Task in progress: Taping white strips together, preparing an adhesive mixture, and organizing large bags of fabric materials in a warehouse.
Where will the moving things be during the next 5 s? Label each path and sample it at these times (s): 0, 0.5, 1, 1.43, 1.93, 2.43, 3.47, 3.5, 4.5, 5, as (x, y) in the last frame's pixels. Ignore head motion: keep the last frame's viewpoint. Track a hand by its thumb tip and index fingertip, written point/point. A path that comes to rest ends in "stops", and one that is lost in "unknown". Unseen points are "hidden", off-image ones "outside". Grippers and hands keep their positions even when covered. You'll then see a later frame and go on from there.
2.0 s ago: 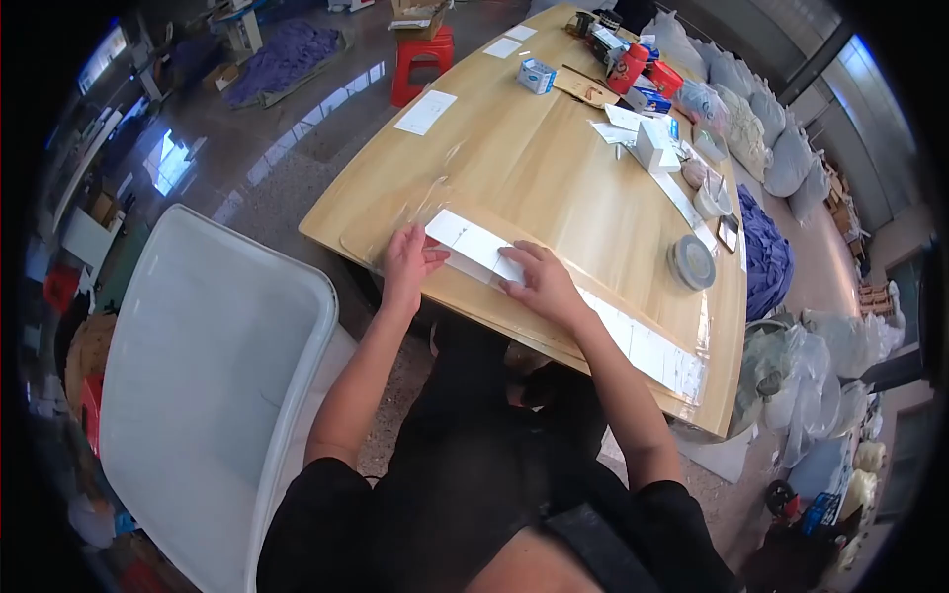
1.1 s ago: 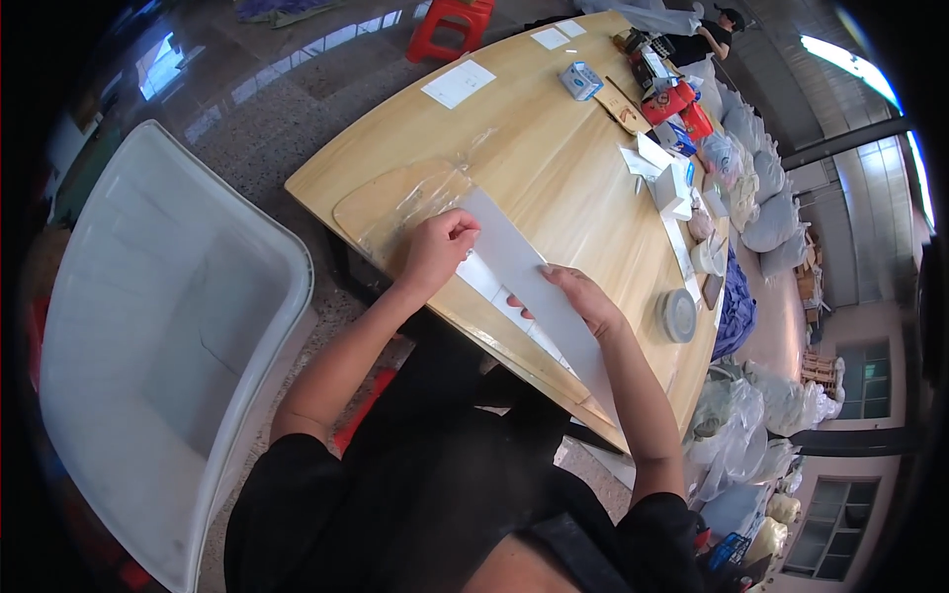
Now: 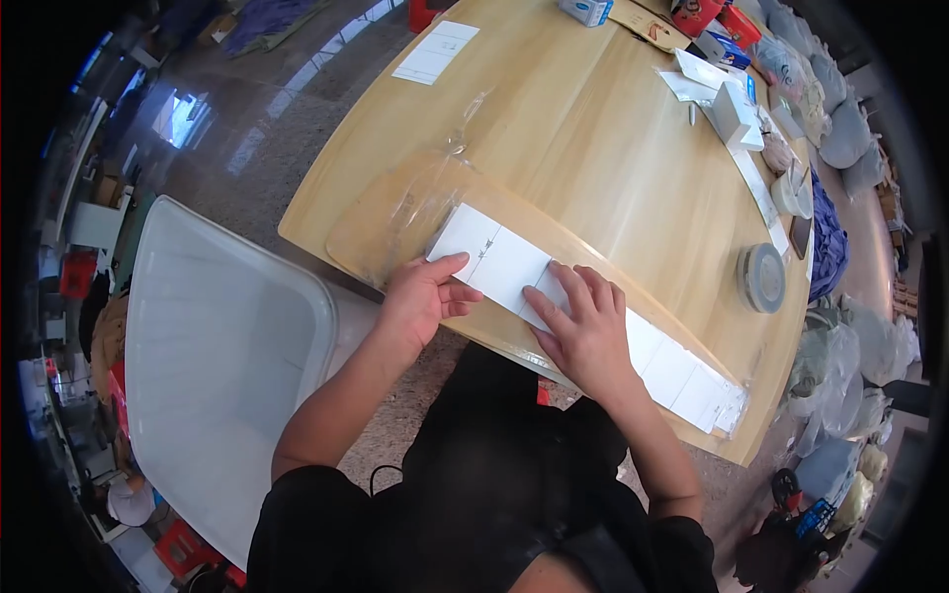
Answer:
long white paper strip: (586, 314) (587, 309) (588, 310) (589, 311) (591, 308) (593, 310) (594, 313) (595, 314) (578, 292) (572, 295)
left hand: (462, 256)/(463, 258) (472, 258)/(471, 257) (472, 260)/(469, 259) (474, 261)/(471, 258) (472, 257)/(468, 255) (473, 255)/(469, 256) (459, 242)/(461, 242) (453, 239)/(457, 239) (493, 237)/(480, 179) (486, 242)/(481, 192)
right hand: (544, 329)/(537, 291) (545, 324)/(539, 290) (545, 325)/(541, 292) (548, 326)/(542, 293) (548, 324)/(543, 290) (549, 324)/(544, 290) (557, 319)/(544, 285) (557, 318)/(545, 285) (578, 269)/(568, 262) (571, 286)/(565, 262)

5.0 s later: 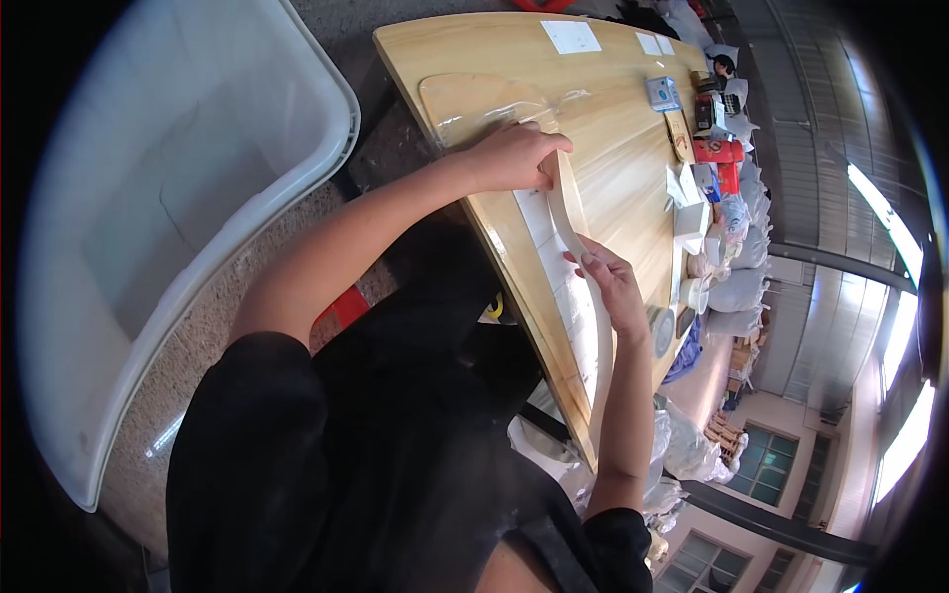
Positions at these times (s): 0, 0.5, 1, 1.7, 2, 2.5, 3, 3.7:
long white paper strip: (581, 264) (579, 261) (571, 279) (574, 301) (574, 297) (565, 288) (574, 289) (565, 289)
left hand: (544, 187)/(567, 153) (538, 171)/(562, 153) (518, 148)/(533, 152) (493, 188)/(532, 166) (502, 183)/(538, 164) (516, 164)/(537, 138) (524, 180)/(528, 145) (522, 183)/(525, 150)
right hand: (587, 257)/(574, 239) (575, 262)/(567, 241) (540, 265)/(547, 234) (533, 264)/(545, 239) (534, 266)/(550, 245) unknown

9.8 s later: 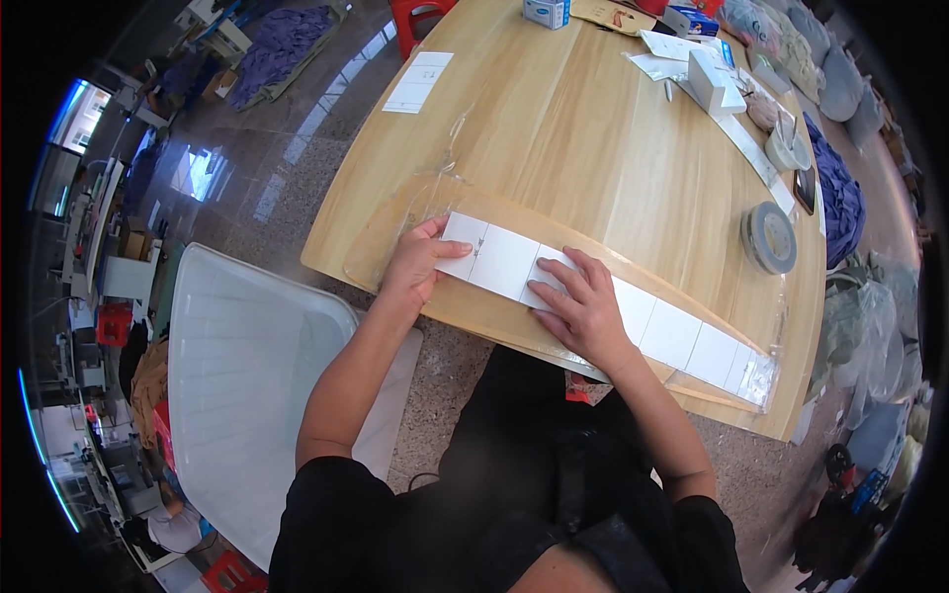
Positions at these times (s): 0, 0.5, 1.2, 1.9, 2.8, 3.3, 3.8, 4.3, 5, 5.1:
long white paper strip: (601, 296) (601, 297) (610, 298) (633, 311) (663, 333) (642, 326) stops
small black thread snips: hidden hidden hidden hidden hidden hidden hidden hidden (594, 32) (626, 36)
left hand: (469, 248)/(466, 219) (470, 249)/(466, 220) (469, 252)/(455, 204) (449, 251)/(419, 212) (656, 357)/(676, 319) (659, 361)/(673, 322) (686, 356)/(706, 346) (691, 263)/(687, 263) (685, 294)/(694, 278) (681, 299)/(691, 284)

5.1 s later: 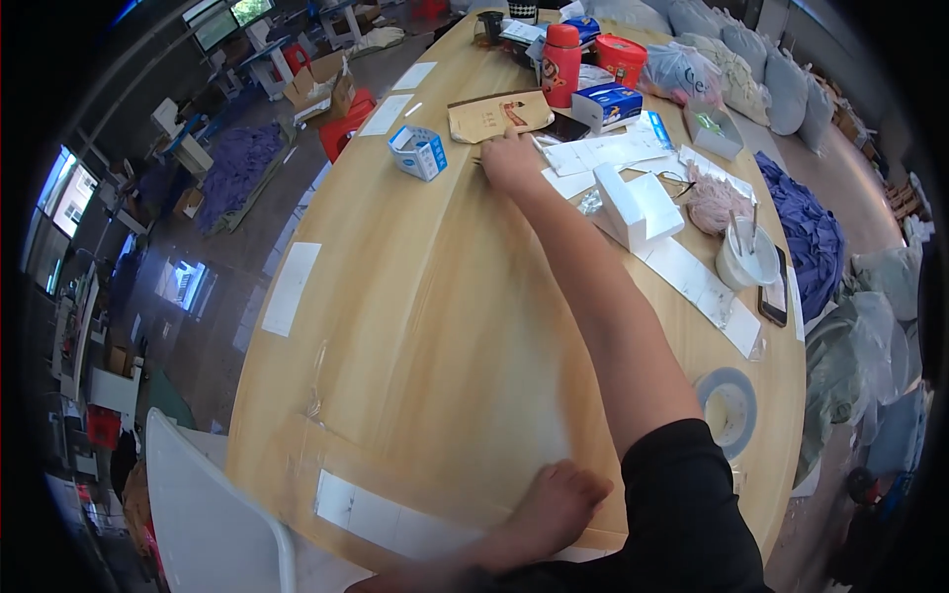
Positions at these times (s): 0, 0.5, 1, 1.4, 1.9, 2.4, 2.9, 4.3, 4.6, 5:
roll of clear tape: (722, 414) (722, 414) (722, 414) (722, 414) (722, 414) (653, 473) (683, 498) (595, 450) stops
small black thread snips: (486, 159) (650, 213) (509, 262) (513, 213) (735, 348) (689, 453) (719, 463) (551, 559) (548, 560) (534, 531)
left hand: (578, 505)/(589, 486) (583, 473)/(591, 460) (577, 472)/(587, 462) (580, 476)/(584, 464) (581, 464)/(589, 453) (612, 543)/(638, 534) (640, 547)/(639, 549) (532, 548)/(518, 550) (526, 541)/(512, 545) (520, 541)/(508, 542)
right hand: (452, 174)/(452, 172) (653, 184)/(637, 186) (508, 271)/(520, 269) (525, 232)/(526, 226) (715, 362)/(732, 348) (679, 478)/(677, 454) (711, 487)/(716, 452) (553, 546)/(546, 551) (549, 547)/(540, 556) (535, 527)/(531, 533)

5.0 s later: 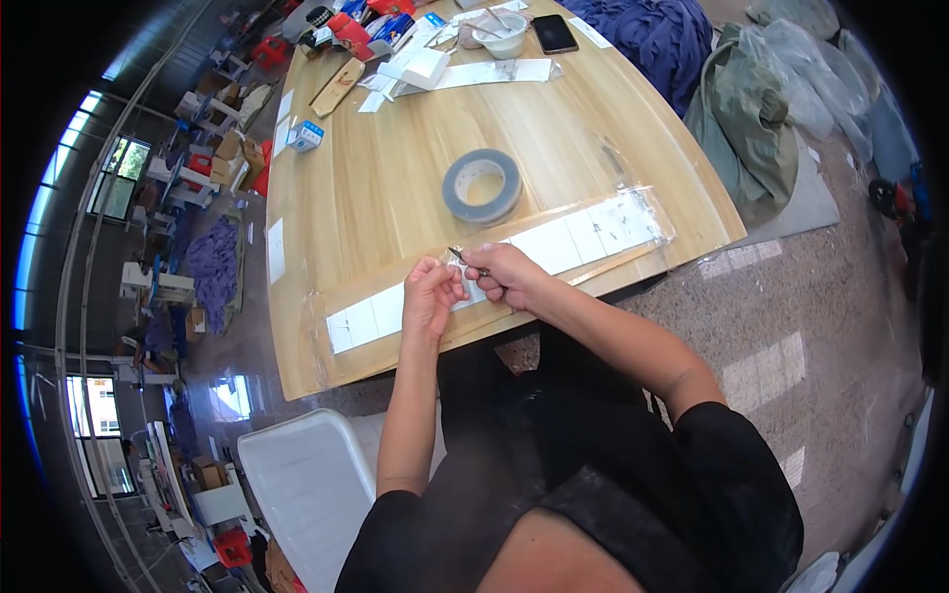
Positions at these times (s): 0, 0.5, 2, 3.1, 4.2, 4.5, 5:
small black thread snips: (467, 262) (521, 247) (562, 284) (545, 332) (812, 281) (697, 213) (478, 146)
left hand: (449, 265)/(440, 269) (428, 265)/(429, 271) (538, 321)/(542, 314) (520, 340)/(534, 328) (463, 261)/(459, 256) (483, 233)/(460, 243) (462, 240)/(463, 241)
right hand: (464, 257)/(467, 267) (506, 263)/(509, 269) (549, 294)/(554, 295) (526, 347)/(523, 331) (800, 273)/(798, 266) (681, 207)/(684, 203) (493, 153)/(489, 147)

